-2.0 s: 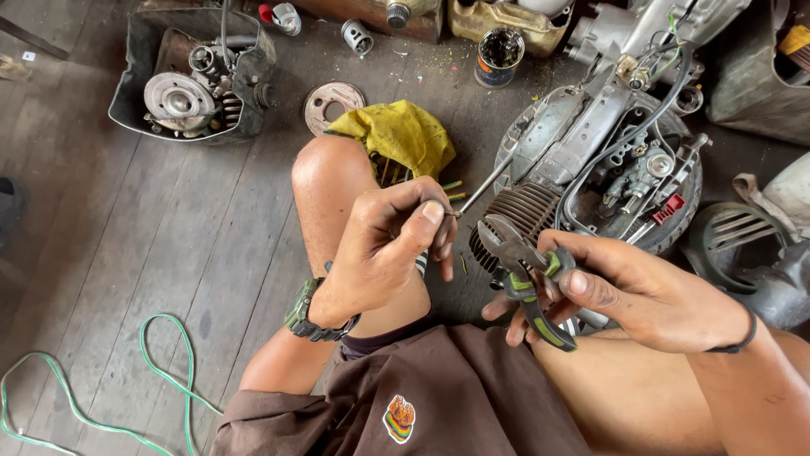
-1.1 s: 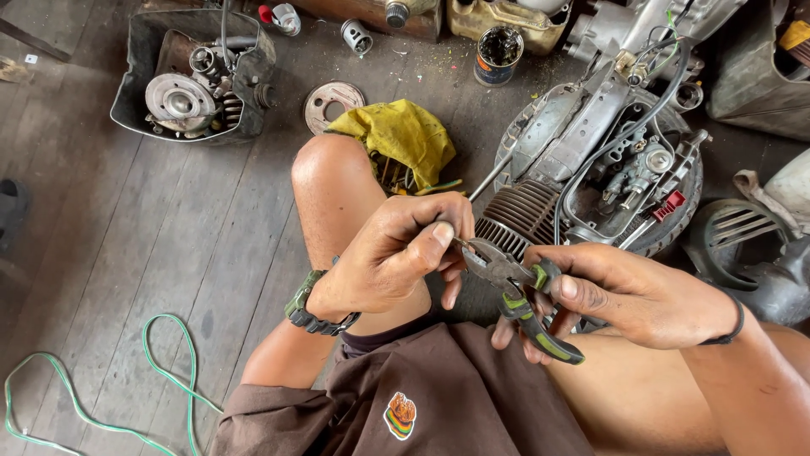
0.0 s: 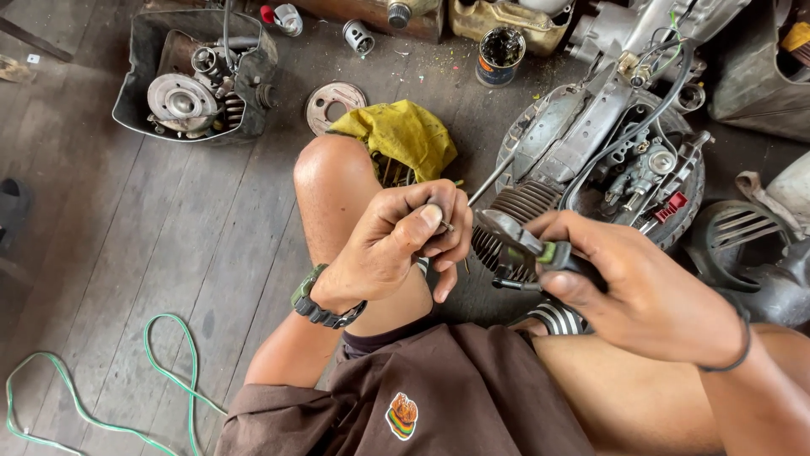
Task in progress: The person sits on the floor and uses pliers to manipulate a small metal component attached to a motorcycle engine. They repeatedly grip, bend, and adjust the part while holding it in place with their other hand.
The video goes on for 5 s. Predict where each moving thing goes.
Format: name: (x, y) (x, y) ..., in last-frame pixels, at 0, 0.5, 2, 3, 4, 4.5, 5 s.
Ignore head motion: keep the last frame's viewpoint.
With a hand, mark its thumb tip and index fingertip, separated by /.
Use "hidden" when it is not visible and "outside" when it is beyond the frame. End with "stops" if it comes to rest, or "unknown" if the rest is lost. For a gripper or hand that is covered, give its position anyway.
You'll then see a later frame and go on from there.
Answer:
green and black pliers: (537, 250) (525, 228) (526, 240) (522, 273) (523, 268) (518, 270) (524, 276)
small metal part with thin pin: (440, 222) (448, 225) (457, 228) (462, 222) (474, 215) (473, 212) (478, 222)
left hand: (438, 212)/(427, 237) (444, 220)/(444, 245) (457, 228)/(464, 248) (458, 220)/(463, 228) (482, 216)/(503, 214) (479, 219)/(503, 216) (488, 226)/(501, 218)
right hand: (550, 280)/(535, 255) (533, 250)/(551, 228) (513, 260)/(547, 239) (549, 280)/(507, 291) (554, 275)/(509, 286) (552, 279)/(509, 293) (554, 289)/(509, 297)

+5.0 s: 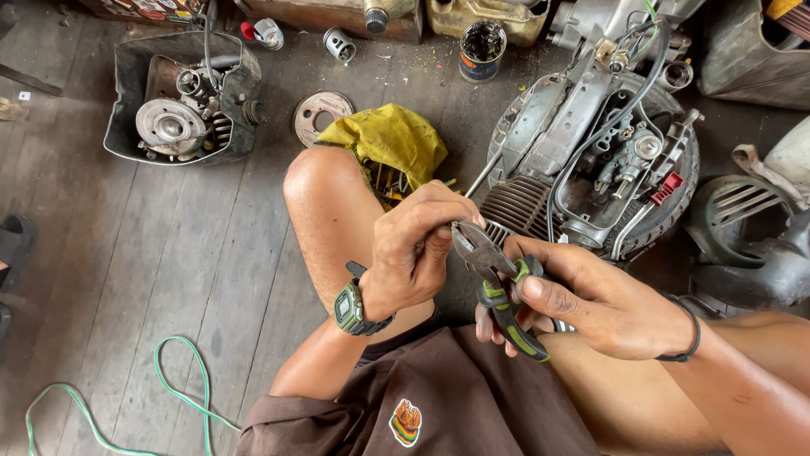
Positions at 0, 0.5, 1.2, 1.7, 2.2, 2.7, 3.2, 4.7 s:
green and black pliers: (500, 275) (504, 279) (541, 231) (538, 236) (532, 241) (535, 252) (531, 256) (534, 259)
small metal part with thin pin: (451, 224) (451, 239) (451, 250) (450, 259) hidden hidden hidden hidden
left hand: (460, 227)/(473, 218) (457, 242)/(460, 227) (451, 254)/(446, 249) (453, 264)/(449, 256) (449, 270)/(443, 260) (467, 277)/(448, 266) (468, 279)/(451, 266) (464, 274)/(461, 262)
right hand: (528, 286)/(489, 296) (514, 290)/(503, 301) (574, 216)/(578, 173) (569, 222)/(570, 179) (555, 220)/(571, 234) (559, 234)/(578, 247) (556, 272)/(553, 245) (568, 270)/(567, 253)

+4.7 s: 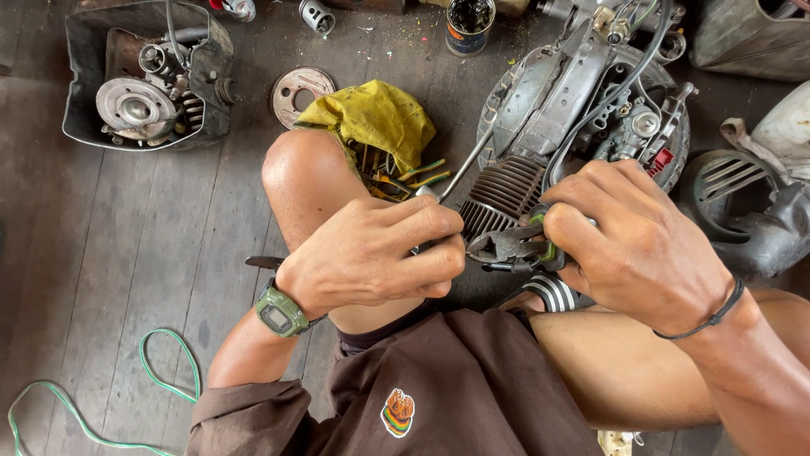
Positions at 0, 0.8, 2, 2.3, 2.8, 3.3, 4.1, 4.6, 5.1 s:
green and black pliers: (529, 242) (536, 242) (528, 262) (528, 263) (527, 263) (526, 260) (530, 246) (526, 253) (520, 255)
small metal part with thin pin: hidden (457, 214) (455, 226) (456, 228) (458, 231) (458, 230) (458, 218) stops
left hand: (456, 260)/(453, 249) (450, 227)/(455, 219) (450, 238)/(449, 235) (454, 242)/(447, 237) (455, 246)/(447, 242) (458, 240)/(451, 239) (455, 226)/(448, 235) stops
right hand: (564, 252)/(564, 236) (520, 273)/(539, 244) (528, 290)/(516, 288) (527, 292)/(517, 289) (527, 297)/(516, 289) (513, 295)/(505, 277) (522, 270)/(530, 233) (513, 282)/(516, 272) (511, 288)/(513, 276)

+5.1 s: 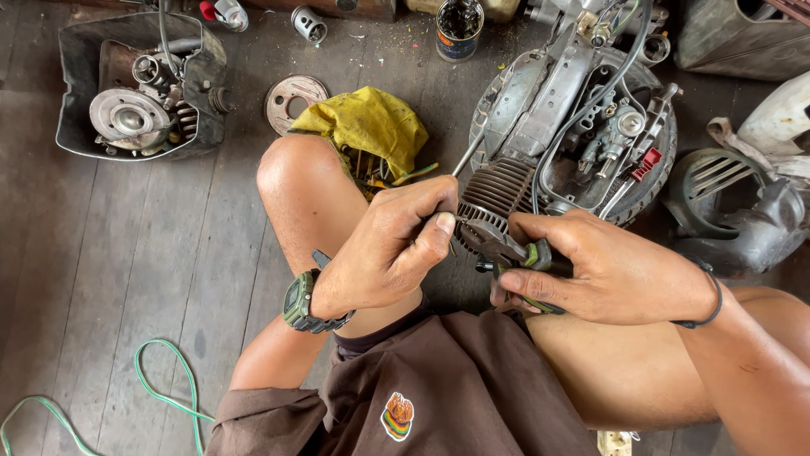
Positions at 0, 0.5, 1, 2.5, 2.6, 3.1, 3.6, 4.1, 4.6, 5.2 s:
green and black pliers: (514, 255) (514, 254) (513, 251) (520, 246) (520, 244) (517, 231) (515, 244) (513, 254) (513, 252) (526, 237)
right hand: (505, 286)/(507, 275) (505, 281)/(502, 269) (503, 279)/(505, 275) (506, 265)/(505, 248) (506, 265)/(501, 239) (518, 251)/(514, 216) (500, 269)/(498, 239) (504, 275)/(492, 273) (501, 279)/(491, 276) (509, 263)/(509, 243)

